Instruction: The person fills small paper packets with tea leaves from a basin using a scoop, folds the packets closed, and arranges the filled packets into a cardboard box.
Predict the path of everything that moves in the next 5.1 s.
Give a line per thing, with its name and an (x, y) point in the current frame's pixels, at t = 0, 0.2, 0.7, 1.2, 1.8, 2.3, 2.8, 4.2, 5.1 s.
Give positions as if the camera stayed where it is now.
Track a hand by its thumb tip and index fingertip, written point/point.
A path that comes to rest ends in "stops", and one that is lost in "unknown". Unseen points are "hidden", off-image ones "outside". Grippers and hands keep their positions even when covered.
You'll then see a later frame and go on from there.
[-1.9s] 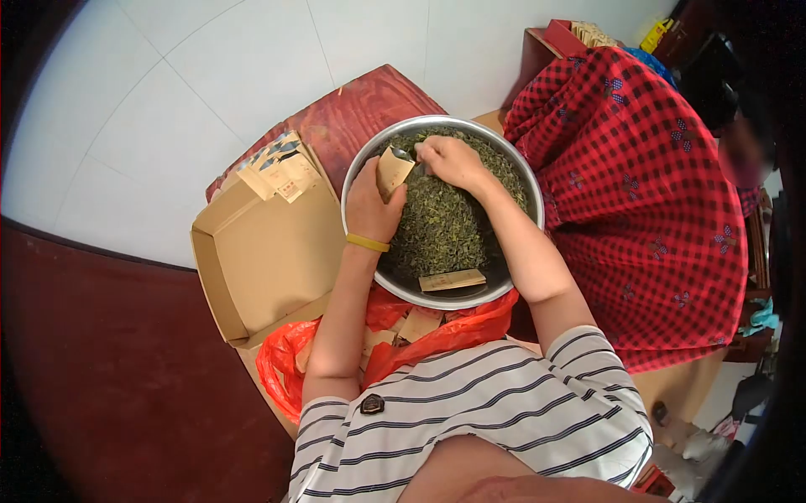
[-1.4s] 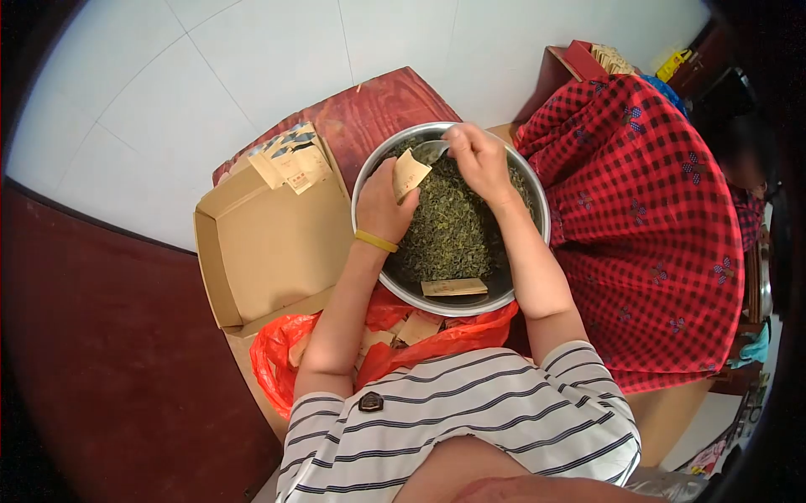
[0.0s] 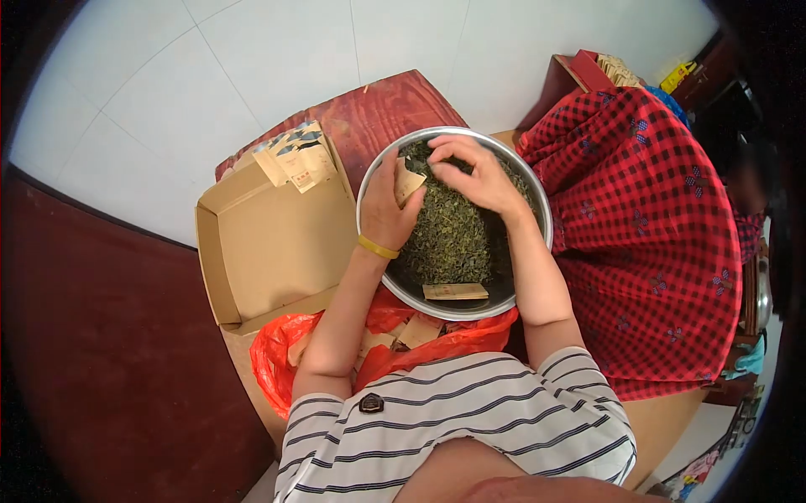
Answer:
kraft paper tea packet: (407, 182) (410, 184) (411, 181) (416, 192) (426, 184) (423, 183) (426, 177) (318, 163) (319, 169)
kraft paper tea packet: (456, 292) (456, 292) (456, 292) (456, 292) (456, 292) (456, 292) (456, 292) (456, 292) (426, 207)
left hand: (418, 190)/(392, 148) (421, 191)/(397, 148) (420, 190)/(397, 148) (427, 192)/(411, 154) (426, 193)/(414, 165) (416, 183)/(414, 167) (417, 183)/(414, 170) (302, 160)/(304, 154) (423, 198)/(428, 196)
right hand: (439, 172)/(436, 161) (427, 189)/(425, 176) (432, 186)/(429, 169) (416, 210)/(420, 199) (422, 200)/(422, 190) (422, 194)/(421, 183) (434, 176)/(437, 168) (448, 159)/(444, 150) (450, 168)/(444, 169)

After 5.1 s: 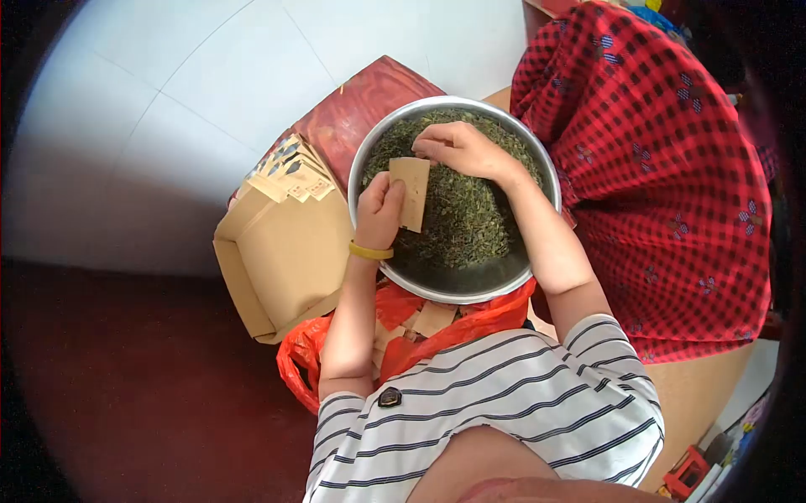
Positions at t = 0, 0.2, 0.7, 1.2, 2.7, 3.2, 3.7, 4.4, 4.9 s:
left hand: (401, 184)/(408, 180) (402, 196)/(409, 194) (386, 189)/(400, 190) (401, 196)/(408, 199) (409, 199)/(386, 172) stops
right hand: (417, 148)/(416, 150) (407, 164)/(405, 169) (401, 167)/(403, 186) (412, 188)/(416, 203) outside outside outside unknown

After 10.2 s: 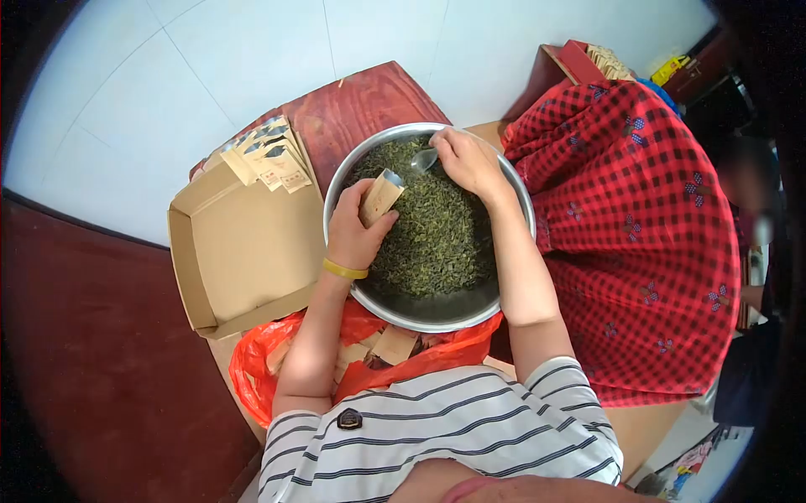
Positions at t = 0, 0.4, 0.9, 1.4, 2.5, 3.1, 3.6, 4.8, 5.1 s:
clear plastic scoop: (426, 160) (427, 157) hidden hidden hidden (414, 170) hidden (396, 163) (396, 163)
kraft paper tea packet: (382, 197) (382, 196) (380, 203) (380, 199) (379, 204) (376, 202) (376, 202) (397, 213) (388, 207)
left hand: (393, 215)/(373, 181) (393, 215)/(371, 182) (394, 215)/(371, 184) (393, 214)/(371, 181) (395, 217)/(373, 184) (394, 215)/(371, 183) (396, 213)/(368, 180) (388, 211)/(389, 207) (377, 203)/(381, 197)
right hand: (434, 139)/(432, 142) (438, 132)/(430, 148) (399, 188)/(398, 182) (416, 164)/(420, 168) (386, 189)/(389, 184) (432, 144)/(436, 146) (396, 209)/(392, 196) (395, 217)/(407, 209) (393, 198)/(393, 184)

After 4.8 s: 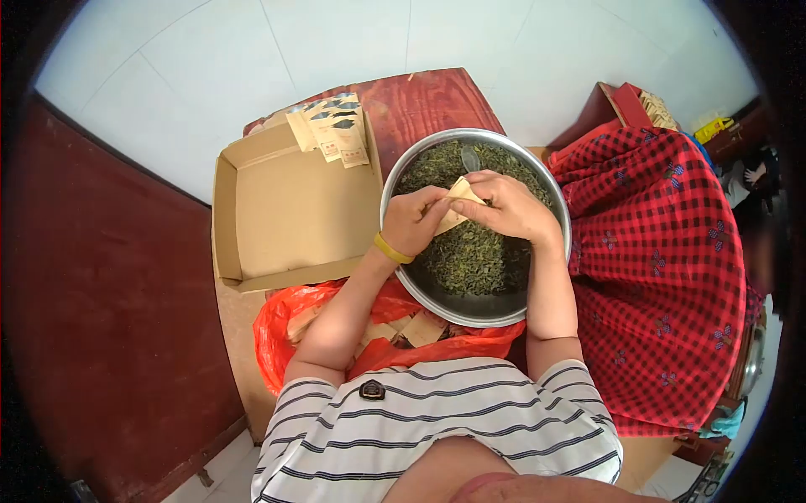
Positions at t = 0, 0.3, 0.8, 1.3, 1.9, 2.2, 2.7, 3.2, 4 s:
clear plastic scoop: (471, 160) (471, 160) hidden hidden hidden hidden (477, 171) (483, 181) hidden
kraft paper tea packet: (457, 205) (450, 198) (384, 158) (347, 148) (353, 135) (353, 141) stops
left hand: (447, 202)/(447, 199) (440, 192)/(442, 188) (372, 154)/(371, 144) (340, 150)/(326, 142) (356, 148)/(342, 141) (351, 148)/(336, 144) (363, 340)/(377, 311) (332, 350)/(356, 319) (359, 338)/(362, 317)
right hand: (457, 207)/(465, 204) (458, 189)/(459, 178) (472, 173)/(472, 168) (472, 186)/(471, 177) (474, 181)/(471, 173) (478, 178)/(474, 173) (485, 168)/(479, 162) (479, 175)/(473, 169) (477, 178)/(470, 171)

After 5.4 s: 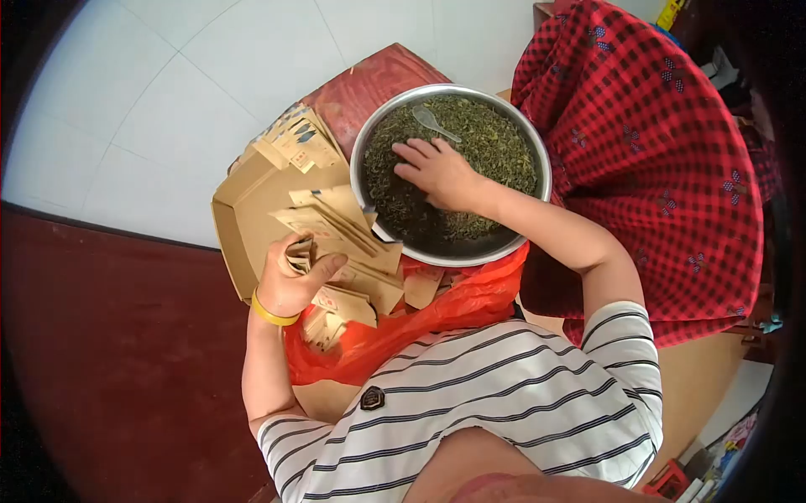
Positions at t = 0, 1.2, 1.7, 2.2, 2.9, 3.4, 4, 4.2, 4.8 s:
clear plastic scoop: (429, 121) (440, 138) (439, 131) (448, 108) (422, 121) (402, 126) (432, 116) (414, 124) (430, 124)
bunch of empty paper packets: (340, 251) (485, 216) (460, 212) stops
kraft paper tea packet: hidden hidden (412, 151) (406, 147) (405, 151) (404, 148) (403, 144) (404, 144) (396, 142)
left hand: (340, 261)/(336, 245) (462, 237)/(460, 201) (436, 162)/(411, 132) (429, 149)/(399, 120) (429, 156)/(389, 116) (419, 151)/(384, 114) (418, 154)/(382, 115) (419, 154)/(384, 115) (415, 144)/(376, 105)
right hand: (425, 193)/(399, 168) (458, 144)/(452, 139) (444, 121)/(442, 118) (449, 88)/(455, 92) (421, 101)/(425, 115) (411, 120)/(412, 114) (433, 100)/(436, 108) (422, 106)/(419, 111) (433, 107)/(438, 108)

